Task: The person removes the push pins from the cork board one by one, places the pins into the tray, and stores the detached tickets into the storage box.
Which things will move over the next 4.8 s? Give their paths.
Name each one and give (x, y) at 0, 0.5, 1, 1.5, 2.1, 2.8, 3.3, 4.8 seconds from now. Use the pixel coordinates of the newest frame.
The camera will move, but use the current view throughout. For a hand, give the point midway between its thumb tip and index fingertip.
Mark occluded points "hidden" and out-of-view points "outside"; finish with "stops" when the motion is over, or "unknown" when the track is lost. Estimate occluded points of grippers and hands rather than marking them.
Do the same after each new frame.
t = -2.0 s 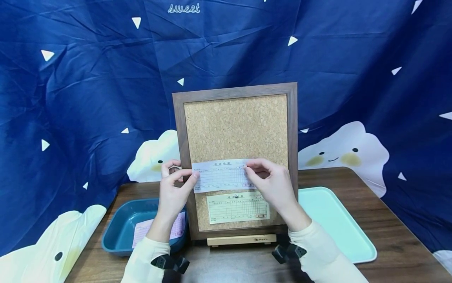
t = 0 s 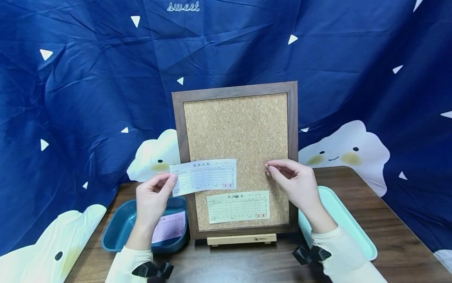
pale blue-white paper ticket: (203, 176) (198, 179) (194, 180) (188, 182) (180, 184) (175, 189) (167, 195) (155, 211)
small metal push pin: (267, 165) (276, 166) (283, 168) (292, 171) (302, 174) (313, 178) (318, 182) (324, 197)
left hand: (181, 176) (175, 178) (170, 179) (164, 181) (157, 183) (151, 188) (144, 192) (131, 209)
right hand: (273, 166) (284, 167) (290, 169) (299, 172) (309, 175) (321, 180) (325, 184) (331, 198)

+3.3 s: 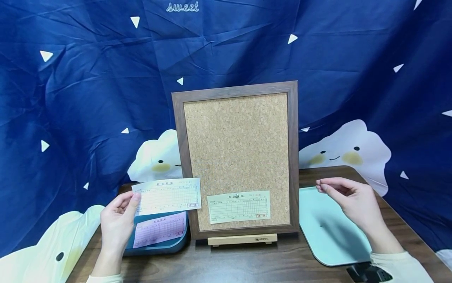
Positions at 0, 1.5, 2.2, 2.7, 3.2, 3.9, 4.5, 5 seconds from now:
pale blue-white paper ticket: (167, 196) (159, 211) (153, 216) (152, 221) (163, 228) stops
small metal push pin: (319, 182) (325, 197) (320, 237) stops
left hand: (144, 193) (131, 209) (128, 213) (130, 216) (130, 216) (137, 210) (152, 207) (158, 207)
right hand: (326, 184) (332, 198) (334, 199) (334, 200) (334, 202) (333, 199) (328, 198) (324, 197)

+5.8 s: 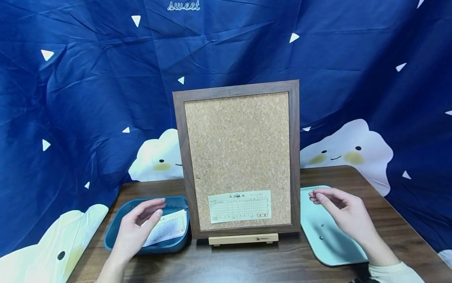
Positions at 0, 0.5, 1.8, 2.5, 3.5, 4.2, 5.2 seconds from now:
left hand: (169, 204) (174, 202) (189, 200) (196, 200) (206, 200) (211, 200) (215, 201)
right hand: (320, 194) (317, 193) (301, 190) (291, 189) (275, 191) (265, 193) (254, 196)

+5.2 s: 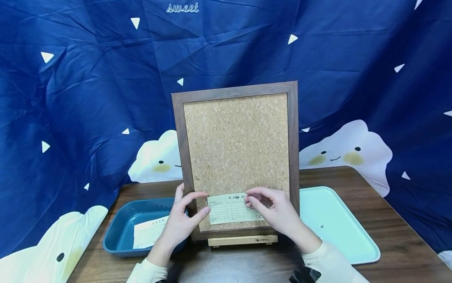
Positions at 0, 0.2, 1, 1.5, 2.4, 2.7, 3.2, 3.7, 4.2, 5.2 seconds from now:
right hand: (253, 197) (251, 198) (244, 200) stops

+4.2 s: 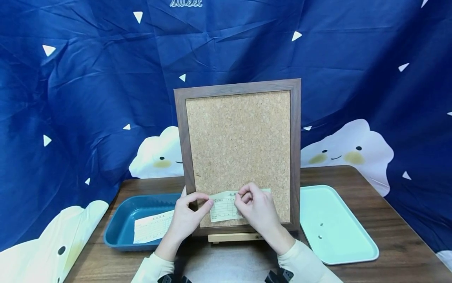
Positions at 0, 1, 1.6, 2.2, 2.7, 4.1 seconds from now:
small metal push pin: (237, 193) (239, 192) (241, 192) (241, 192) (240, 194) (247, 195)
right hand: (244, 196) (245, 197) (247, 196) (248, 196) (246, 198) (253, 198)

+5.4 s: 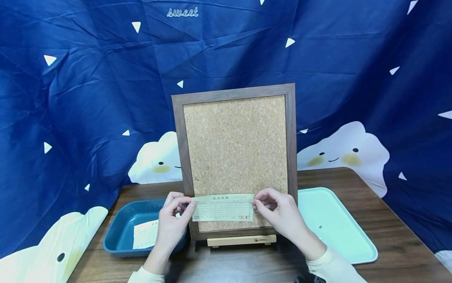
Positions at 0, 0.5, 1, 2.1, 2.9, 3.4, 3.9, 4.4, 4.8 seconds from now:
pale green paper ticket: (222, 208) (217, 205) (213, 204) (204, 205) (198, 204) (192, 206) (186, 206) (179, 210) (174, 212)
small metal push pin: (254, 201) (255, 202) (258, 201) (269, 198) (276, 197) (282, 195) (288, 194) (295, 193) (299, 193)
left hand: (200, 202) (195, 202) (191, 201) (180, 199) (173, 199) (166, 201) (161, 199) (154, 203) (148, 205)
right hand: (260, 201) (263, 201) (264, 199) (275, 198) (284, 197) (289, 197) (295, 195) (302, 195) (306, 195)

